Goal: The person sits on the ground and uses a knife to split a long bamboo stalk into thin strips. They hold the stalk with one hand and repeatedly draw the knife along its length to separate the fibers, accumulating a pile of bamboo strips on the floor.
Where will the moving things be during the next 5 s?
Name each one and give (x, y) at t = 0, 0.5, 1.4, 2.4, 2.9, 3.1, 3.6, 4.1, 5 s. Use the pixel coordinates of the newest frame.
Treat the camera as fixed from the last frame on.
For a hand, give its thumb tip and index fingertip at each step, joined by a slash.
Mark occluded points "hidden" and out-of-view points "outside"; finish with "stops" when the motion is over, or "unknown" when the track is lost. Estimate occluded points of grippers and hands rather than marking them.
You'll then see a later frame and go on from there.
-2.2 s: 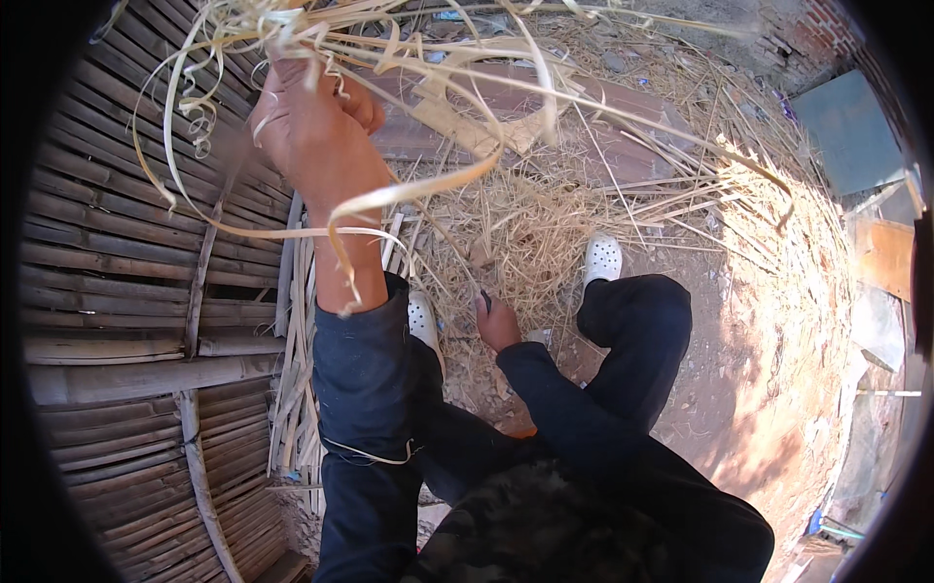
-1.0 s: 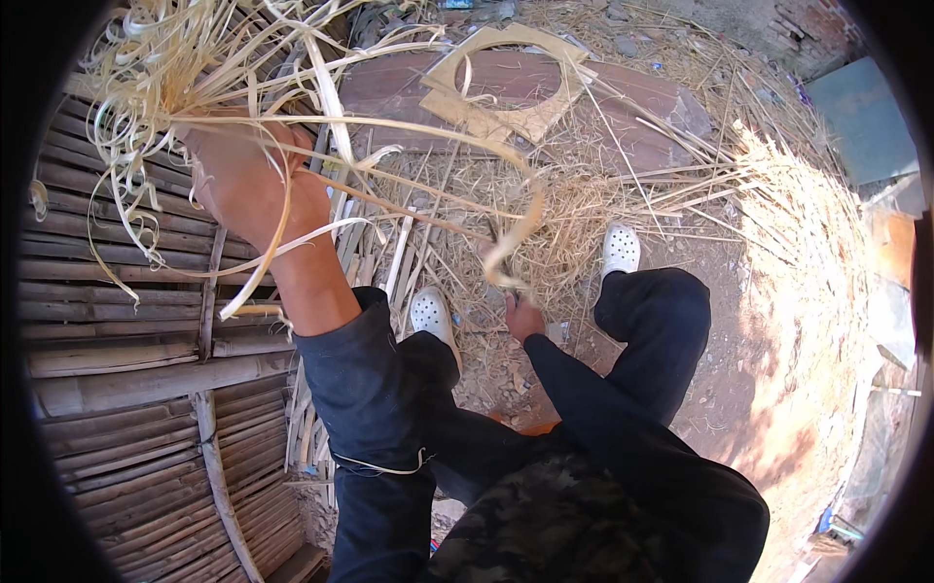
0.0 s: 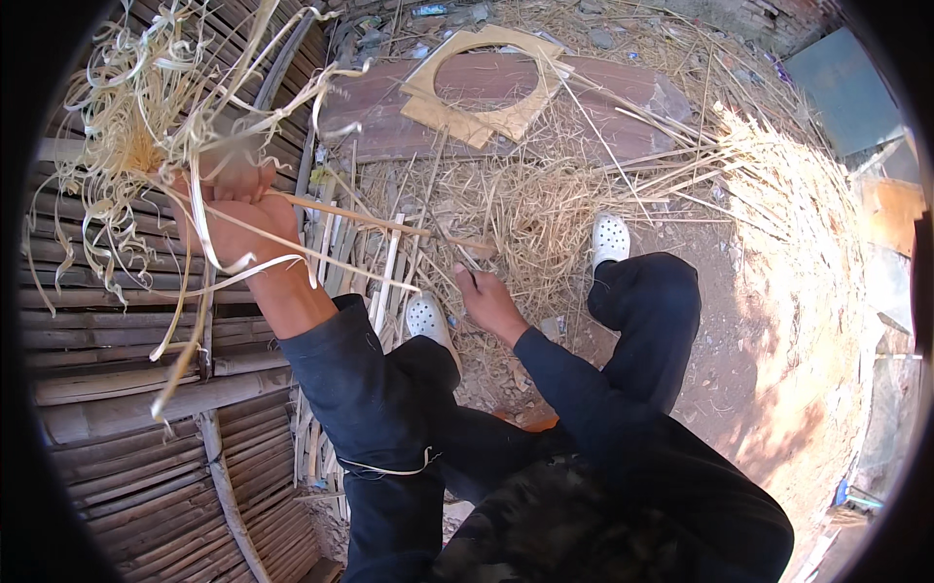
bamboo strip with curly shavings: (296, 201) (337, 175) (337, 200) (272, 233) (289, 242) (301, 239) (315, 261) (298, 258) (327, 217)
long dark knife: (454, 245) (432, 249) (433, 273) (375, 268) (379, 279) (377, 274) (369, 269) (374, 265) (427, 243)
left hand: (182, 153)/(219, 174) (230, 116)/(273, 133) (177, 146)/(235, 134) (155, 225)/(196, 211) (164, 244)/(204, 232) (168, 245)/(210, 233) (179, 261)/(221, 248) (166, 280)/(221, 284) (186, 215)/(238, 234)
right hand: (461, 266)/(470, 287) (440, 268)/(448, 287) (447, 301)/(454, 321) (404, 314)/(422, 336) (416, 327)/(429, 349) (403, 318)/(418, 338) (406, 324)/(419, 342) (415, 314)/(428, 330) (443, 285)/(456, 292)

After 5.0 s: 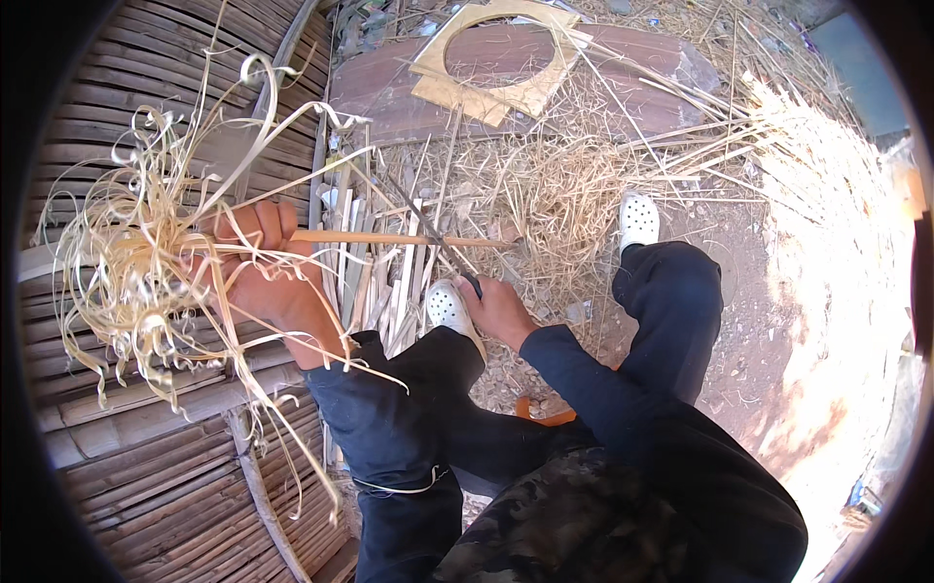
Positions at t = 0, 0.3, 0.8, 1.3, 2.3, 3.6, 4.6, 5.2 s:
bamboo strip with curly shavings: (306, 236) (299, 233) (319, 221) (299, 246) (290, 244) (310, 252) (297, 255) (298, 242)
long dark knife: (432, 233) (421, 223) (420, 229) (455, 238) (487, 244) (511, 262) (515, 279) (519, 275)
left hand: (165, 264)/(219, 271) (165, 262)/(222, 267) (170, 292)/(230, 292) (162, 272)/(221, 264) (165, 280)/(212, 274) (188, 263)/(232, 252) (179, 260)/(217, 243) (199, 223)/(222, 198)
right hand: (451, 277)/(467, 283) (460, 281)/(478, 290) (461, 288)/(475, 296) (480, 264)/(494, 272) (498, 272)/(511, 284) (525, 281)/(542, 293) (522, 310)/(532, 317) (534, 297)/(549, 304)

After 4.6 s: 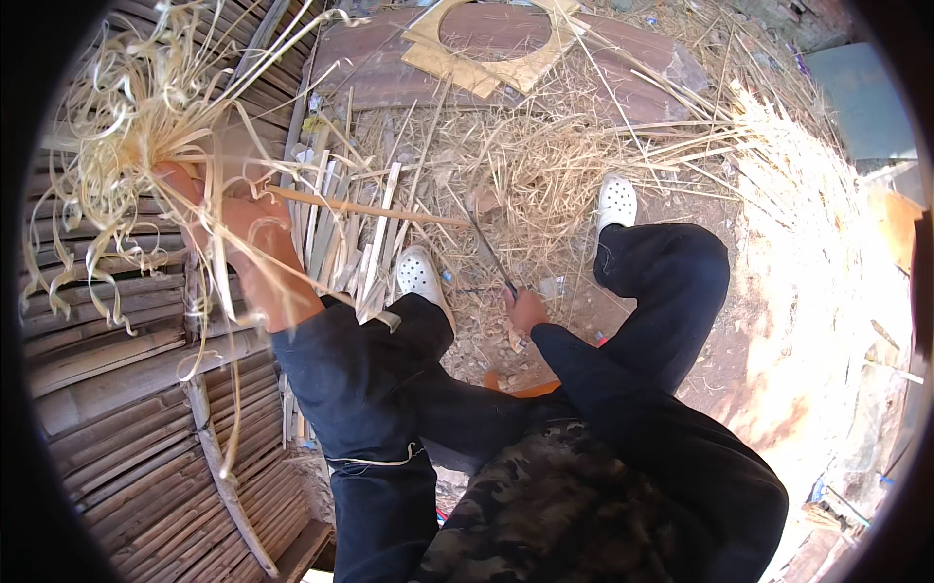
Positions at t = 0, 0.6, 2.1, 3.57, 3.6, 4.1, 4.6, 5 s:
bamboo strip with curly shavings: (292, 195) (296, 180) (273, 208) (254, 225) (255, 223) (275, 210) stops
long dark knife: (493, 255) (496, 253) (432, 253) (403, 246) (410, 247) (421, 237) (422, 234) (452, 244)
left hand: (164, 188)/(208, 173) (194, 148)/(221, 126) (152, 213)/(186, 220) (142, 224)/(184, 223) (144, 223)/(186, 222) (143, 212)/(200, 205) (149, 216)/(184, 207) (155, 210)/(182, 200)
right hand: (499, 286)/(508, 295) (510, 276)/(524, 285) (464, 275)/(470, 286) (408, 270)/(418, 289) (412, 267)/(423, 286) (432, 256)/(440, 274) (446, 265)/(452, 278) (475, 270)/(480, 288)

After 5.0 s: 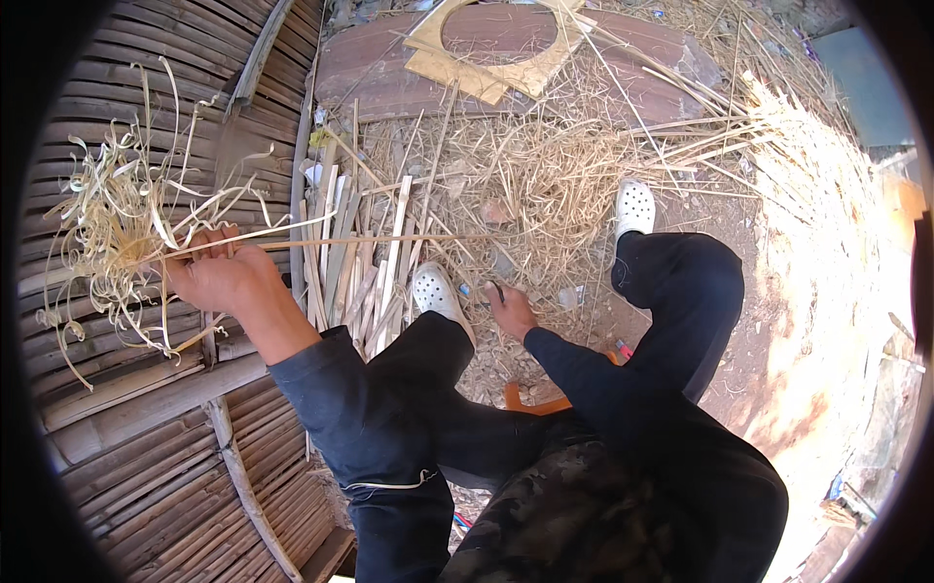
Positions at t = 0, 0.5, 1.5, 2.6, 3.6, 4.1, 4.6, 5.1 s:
bamboo strip with curly shavings: (277, 243) (275, 247) (266, 318) (258, 297) (269, 331) (265, 345) (254, 340) (272, 317)
long dark knife: (470, 257) (475, 264) (519, 290) (473, 289) (505, 296) (474, 296) (509, 293) (510, 281)
left hand: (157, 253)/(184, 240) (158, 253)/(183, 246) (110, 345)/(146, 330) (111, 307)/(150, 288) (152, 398)/(186, 389) (152, 385)/(184, 393) (144, 377)/(182, 382) (140, 362)/(191, 358)
right hand: (494, 284)/(500, 300) (507, 305)/(517, 309) (530, 321)/(544, 333) (508, 322)/(517, 331) (499, 315)/(505, 325) (494, 314)/(501, 329) (510, 309)/(516, 320) (523, 305)/(531, 328)

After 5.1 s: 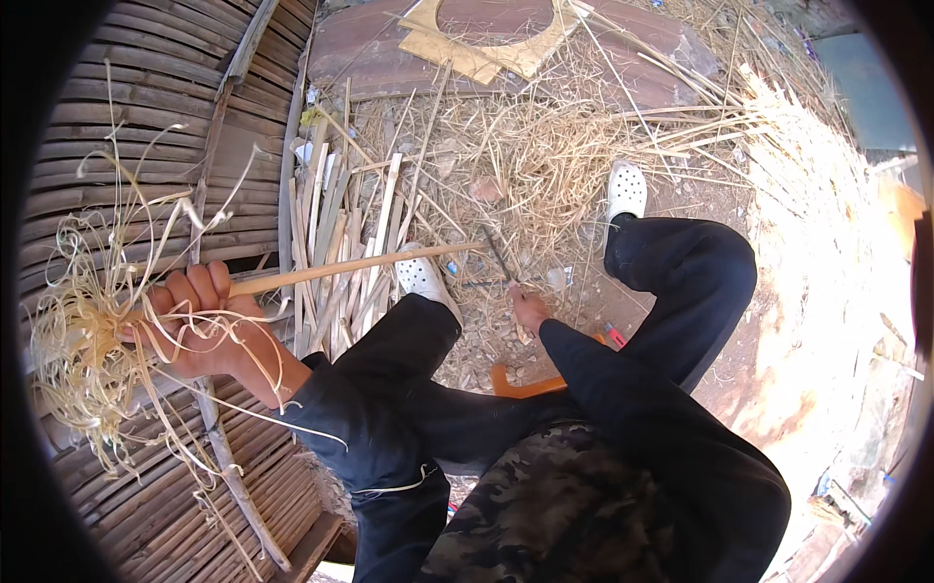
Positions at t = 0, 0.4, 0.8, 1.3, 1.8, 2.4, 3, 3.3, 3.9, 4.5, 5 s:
bamboo strip with curly shavings: (258, 284) (264, 297) (261, 324) (263, 312) (259, 294) (259, 307) (261, 307) (273, 283) (244, 317) (239, 288) (225, 242)
long dark knife: (501, 259) (475, 242) (458, 255) (455, 244) (517, 265) (459, 246) (496, 253) (523, 265) (491, 225) (487, 130) (507, 221)
left hand: (128, 330)/(177, 326) (130, 371)/(186, 361) (131, 396)/(185, 386) (134, 384)/(186, 368) (138, 370)/(186, 365) (137, 381)/(191, 365) (130, 385)/(183, 364) (130, 401)/(183, 378) (136, 441)/(174, 407) (117, 390)/(173, 355) (97, 310)/(153, 283)
right hand: (513, 284)/(520, 307) (492, 270)/(501, 291) (479, 282)/(485, 290) (481, 281)/(487, 289) (519, 296)/(529, 308) (488, 284)/(497, 291) (506, 275)/(513, 282) (530, 292)/(542, 309) (507, 264)/(514, 292) (516, 214)/(516, 239) (520, 240)/(523, 271)

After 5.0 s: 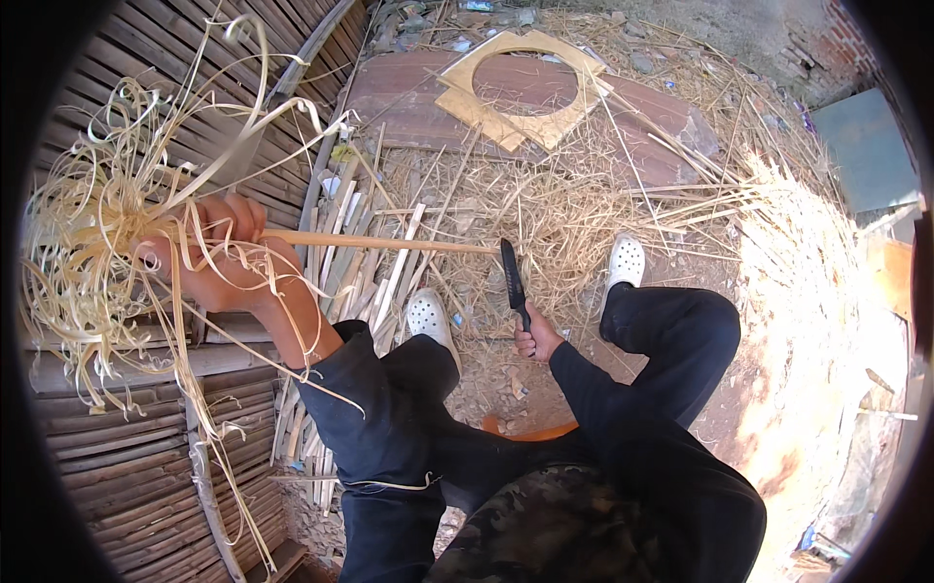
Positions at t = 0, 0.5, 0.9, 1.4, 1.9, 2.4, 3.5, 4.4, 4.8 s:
bamboo strip with curly shavings: (287, 236) (292, 232) (289, 229) (295, 227) (281, 240) (294, 230) (271, 241) (290, 234) (327, 212)
long dark knife: (514, 280) (514, 280) (507, 272) (505, 259) (520, 275) (467, 271) (499, 271) (465, 258) (413, 251)
left hand: (131, 256)/(201, 252) (135, 231)/(206, 227) (133, 225)/(206, 222) (141, 231)/(212, 232) (152, 230)/(216, 226) (133, 251)/(189, 254) (149, 242)/(191, 265) (176, 242)/(216, 255) (177, 210)/(232, 196)
right hand: (524, 299)/(523, 328) (525, 305)/(527, 334) (518, 308)/(525, 320) (517, 293)/(519, 308) (532, 299)/(528, 324) (483, 302)/(483, 322) (496, 278)/(498, 307) (471, 290)/(467, 313) (437, 289)/(440, 315)

